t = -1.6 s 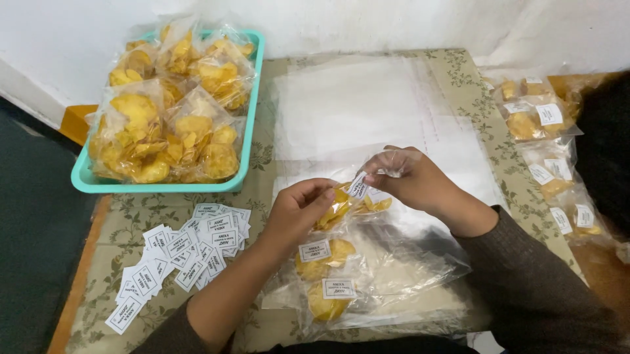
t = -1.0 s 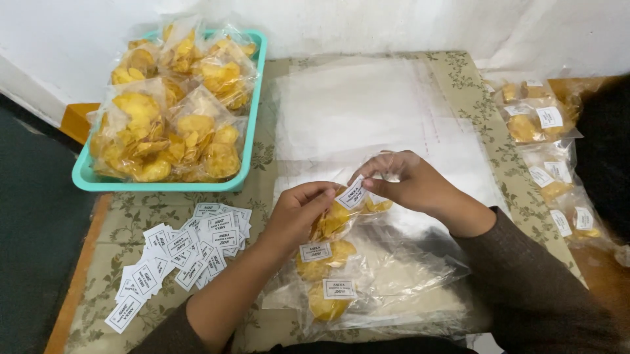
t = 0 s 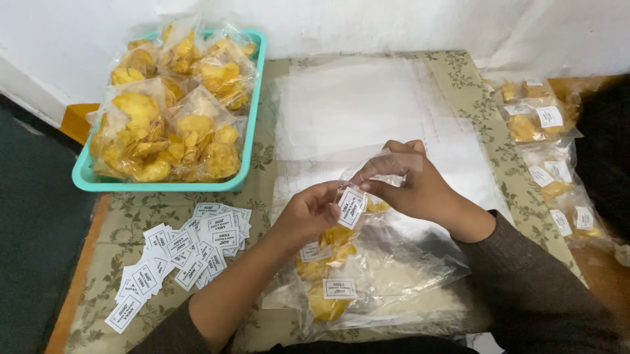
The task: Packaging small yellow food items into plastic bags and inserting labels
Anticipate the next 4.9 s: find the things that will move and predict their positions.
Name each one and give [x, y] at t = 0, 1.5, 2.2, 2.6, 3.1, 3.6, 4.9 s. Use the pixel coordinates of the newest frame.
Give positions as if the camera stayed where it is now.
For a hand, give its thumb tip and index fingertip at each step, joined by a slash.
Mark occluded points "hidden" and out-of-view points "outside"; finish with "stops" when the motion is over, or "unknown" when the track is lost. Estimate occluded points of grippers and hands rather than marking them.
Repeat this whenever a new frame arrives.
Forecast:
small clear packet of yellow chips: [341, 226] [361, 218] [600, 162] [629, 145] [491, 190] [415, 263] [385, 226]
white printed paper label: [350, 207] [373, 211] outside outside [505, 169] [433, 249] [396, 219]
large clear plastic bag of chip packets: [369, 258] [369, 258] [368, 253] [369, 253] [390, 260] [385, 265] [370, 251]
left hand: [339, 208]/[345, 194] [327, 193]/[331, 182] [432, 185]/[437, 192] [433, 184]/[428, 186] [454, 162]/[455, 166] [436, 188]/[446, 160] [393, 271]/[388, 209]
right hand: [354, 191]/[358, 183] [374, 185]/[361, 178] outside outside [485, 140]/[469, 139] [446, 250]/[417, 235] [413, 221]/[398, 209]

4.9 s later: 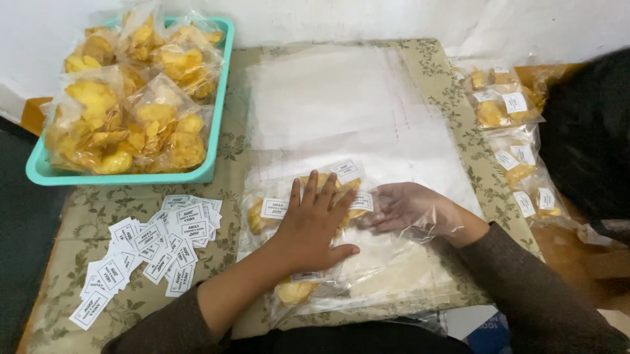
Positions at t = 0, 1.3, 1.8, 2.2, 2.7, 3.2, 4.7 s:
small clear packet of yellow chips: [156, 116] [146, 120] [228, 165] [294, 177] [284, 178] [302, 188] [321, 316]
white printed paper label: [359, 202] hidden [368, 215] stops
large clear plastic bag of chip packets: [340, 236] [324, 245] [333, 238] stops
left hand: [358, 253]/[353, 192] [355, 261]/[365, 213] [265, 152]/[328, 170] [298, 166]/[301, 146] [289, 163]/[304, 155] [327, 199]/[316, 177] [351, 328]/[346, 270]
right hand: [380, 205]/[367, 194] [177, 95]/[198, 96] [292, 119]/[290, 118] [344, 150]/[308, 94] [318, 164]/[308, 161] [382, 82]/[389, 84] [201, 217]/[231, 214]

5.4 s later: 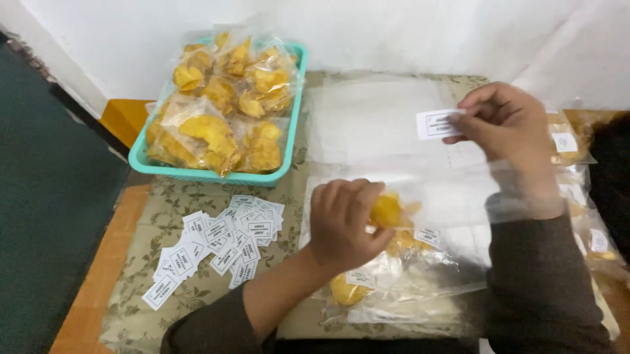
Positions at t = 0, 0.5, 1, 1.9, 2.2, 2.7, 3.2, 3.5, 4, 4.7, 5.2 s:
small clear packet of yellow chips: [389, 210] [360, 181] [350, 172] [368, 173] [370, 175] [368, 179] [370, 181] [370, 181] [381, 181] [378, 174] [378, 200]
white printed paper label: [438, 124] [446, 147] [395, 158] [395, 154] [399, 161] [386, 168] [380, 174] [378, 171] [399, 169] [390, 158] [380, 194]
left hand: [385, 215]/[378, 186] [369, 188]/[350, 162] [361, 183]/[343, 150] [368, 182]/[356, 177] [368, 180]/[359, 174] [363, 174]/[366, 173] [361, 174]/[369, 170] [357, 171]/[365, 166] [355, 170]/[370, 171] [341, 165]/[360, 161] [365, 176]/[369, 167]
right hand: [448, 121]/[453, 113] [457, 136]/[452, 130] [403, 161]/[395, 158] [410, 152]/[407, 140] [409, 149]/[406, 153] [392, 170]/[396, 164] [390, 165]/[390, 164] [399, 160]/[394, 142] [477, 92]/[494, 88] [456, 105]/[455, 107] [388, 156]/[389, 151]

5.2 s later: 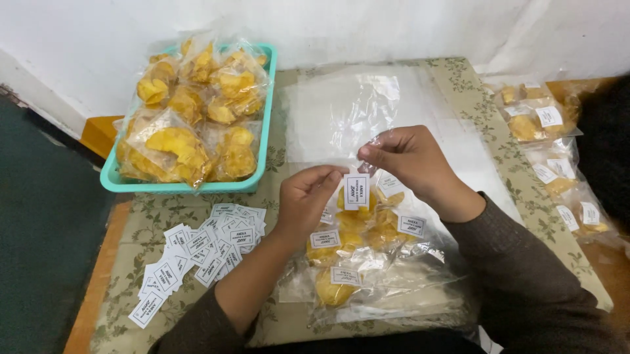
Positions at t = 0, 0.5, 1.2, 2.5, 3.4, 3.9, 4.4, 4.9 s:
small clear packet of yellow chips: [355, 199] [340, 190] [399, 196] [453, 257] [417, 257] [423, 254] [420, 273] [409, 277]
white printed paper label: [356, 192] [347, 182] [417, 182] [466, 244] [436, 257] [441, 251] [433, 265] [428, 276]
large clear plastic bag of chip packets: [373, 250] [373, 250] [373, 250] [385, 253] [378, 254] stops
left hand: [339, 176]/[343, 165] [331, 166]/[337, 168] [372, 192]/[367, 172] [483, 194]/[477, 192] [421, 278]/[410, 222] [416, 269]/[411, 222] [411, 262]/[412, 223] [408, 245]/[404, 214]
right hand: [361, 152]/[362, 147] [339, 195]/[337, 142] [426, 172]/[413, 159] [483, 242]/[465, 231] [445, 252]/[447, 258] [448, 246]/[426, 236] [452, 234]/[431, 236] [489, 203]/[466, 198]

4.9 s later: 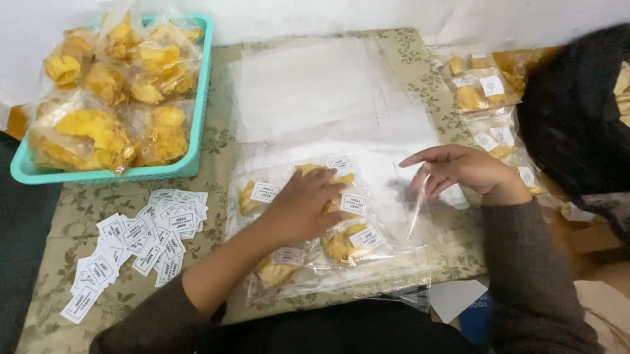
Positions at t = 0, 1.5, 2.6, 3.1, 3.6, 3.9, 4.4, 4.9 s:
large clear plastic bag of chip packets: [325, 226] [308, 184] [312, 224] [315, 217] stops
left hand: [346, 210]/[345, 182] [237, 184]/[246, 176] [268, 299]/[272, 292] [262, 274]/[261, 274] [261, 277]/[264, 251] [261, 278]/[267, 255] [257, 278]/[266, 257] [255, 278]/[265, 258]
right hand: [425, 166]/[406, 163] [404, 191]/[387, 182] [391, 288]/[375, 278] [384, 253]/[393, 228] [378, 256]/[365, 236] [377, 254]/[368, 236] [385, 255]/[372, 234] [385, 253]/[374, 234]

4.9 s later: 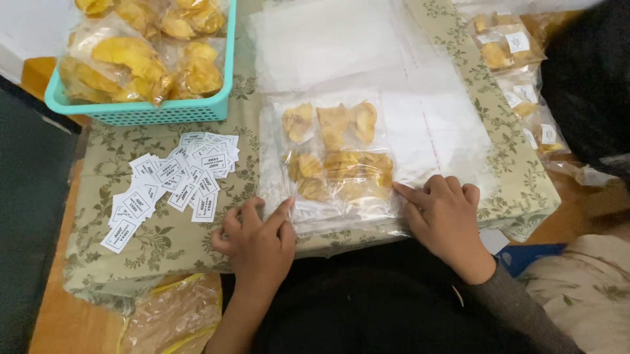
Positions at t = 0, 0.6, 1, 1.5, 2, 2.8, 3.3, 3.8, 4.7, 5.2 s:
large clear plastic bag of chip packets: [337, 166] [337, 165] [338, 162] [338, 149] [329, 135] [530, 20] [576, 65] [533, 101] [526, 98] [533, 92]
left hand: [281, 224]/[290, 205] [289, 228]/[283, 201] [321, 234]/[318, 215] [325, 200]/[331, 188] [330, 169]/[333, 161] [315, 171]/[308, 137] stops
right hand: [409, 201]/[397, 184] [426, 193]/[415, 180] [401, 221]/[398, 201] [407, 182]/[405, 178] [350, 184]/[336, 144] outside [612, 74]/[588, 60] [570, 117]/[543, 107] [555, 109]/[559, 123] [494, 98]/[503, 75]

